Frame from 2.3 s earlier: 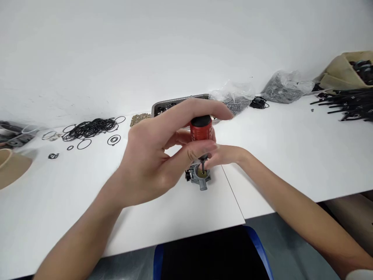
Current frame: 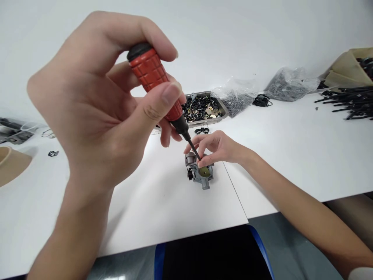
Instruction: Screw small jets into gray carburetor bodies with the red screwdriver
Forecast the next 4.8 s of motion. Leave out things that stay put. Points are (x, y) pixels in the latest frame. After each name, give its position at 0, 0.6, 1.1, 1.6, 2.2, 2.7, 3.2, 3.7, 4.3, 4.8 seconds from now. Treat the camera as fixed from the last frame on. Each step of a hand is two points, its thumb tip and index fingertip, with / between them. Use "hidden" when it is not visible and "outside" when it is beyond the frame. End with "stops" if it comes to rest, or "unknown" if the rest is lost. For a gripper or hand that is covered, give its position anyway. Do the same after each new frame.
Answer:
red-handled screwdriver: hidden hidden hidden (191, 121) (199, 129) (202, 130) (208, 141) (208, 138) (229, 129) (224, 132)
right hand: (201, 169)/(200, 161) (199, 172)/(200, 165) (206, 192)/(185, 174) (202, 190)/(186, 176) (203, 191)/(186, 175) (202, 191)/(185, 176) (207, 190)/(187, 174) (204, 169)/(187, 162) stops

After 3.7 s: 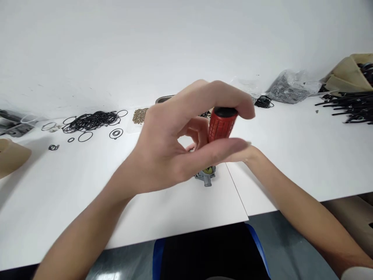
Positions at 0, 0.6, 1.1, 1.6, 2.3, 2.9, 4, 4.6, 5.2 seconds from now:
red-handled screwdriver: (220, 134) (240, 125) (235, 129) (234, 132) (227, 126) (232, 130) (236, 125) (235, 129) (231, 126)
left hand: (239, 139)/(258, 115) (259, 134)/(288, 107) (259, 145)/(279, 120) (253, 152)/(291, 117) (241, 121)/(268, 104) (265, 134)/(276, 111) (255, 134)/(285, 92) (247, 136)/(280, 115) (246, 132)/(269, 103)

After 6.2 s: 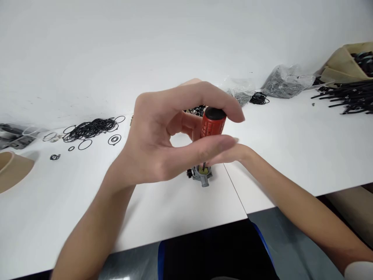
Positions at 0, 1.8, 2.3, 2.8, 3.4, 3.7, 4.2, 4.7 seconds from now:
red-handled screwdriver: (212, 133) (202, 134) (206, 138) (210, 142) (208, 130) (216, 136) (212, 130) (223, 137)
right hand: (203, 167)/(186, 163) (205, 114)/(211, 124) unknown

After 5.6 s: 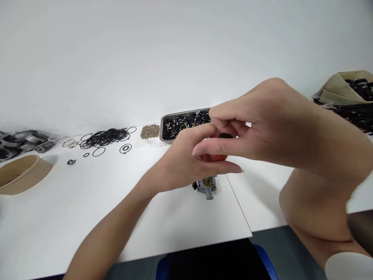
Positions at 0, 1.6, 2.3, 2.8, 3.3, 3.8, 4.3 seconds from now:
red-handled screwdriver: (220, 155) (224, 161) (226, 156) (214, 149) (227, 161) (225, 157) (222, 156)
left hand: (242, 176)/(231, 149) (236, 173)/(231, 164) (236, 168)/(240, 158) (237, 158)/(234, 144) (249, 192)/(226, 160) (231, 162)/(250, 148) (246, 166)/(232, 142)

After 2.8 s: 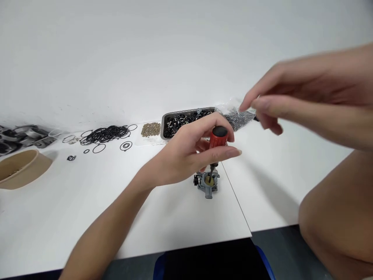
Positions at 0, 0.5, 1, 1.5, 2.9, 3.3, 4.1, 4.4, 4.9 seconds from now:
red-handled screwdriver: (217, 147) (230, 160) (228, 155) (224, 154) (220, 156) (222, 157) (172, 137) (165, 149) (158, 150)
gray carburetor body: (206, 183) (207, 185) (207, 182) (209, 182) (208, 182) (210, 182) (222, 184) (216, 187) (228, 183)
left hand: (241, 156)/(238, 142) (252, 190)/(229, 158) (235, 159)/(254, 146) (250, 164)/(236, 140) (232, 158)/(238, 143) (230, 159)/(245, 146) (155, 135)/(151, 130) (154, 150)/(151, 146) (151, 150)/(151, 148)

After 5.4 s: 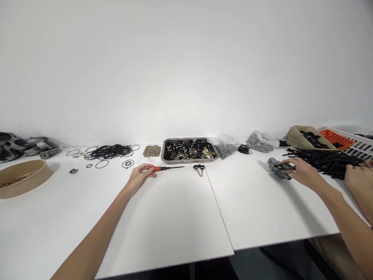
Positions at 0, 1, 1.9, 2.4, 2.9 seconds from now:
red-handled screwdriver: (164, 168) (168, 167) (172, 168) stops
left hand: (155, 168)/(154, 166) (159, 170)/(155, 167) (85, 158)/(82, 163) (189, 195)/(192, 199) (188, 197)/(194, 199)
right hand: (284, 168)/(281, 165) (208, 164)/(204, 159) (182, 169)/(177, 179) (178, 183)/(178, 189) (178, 184)/(178, 187)

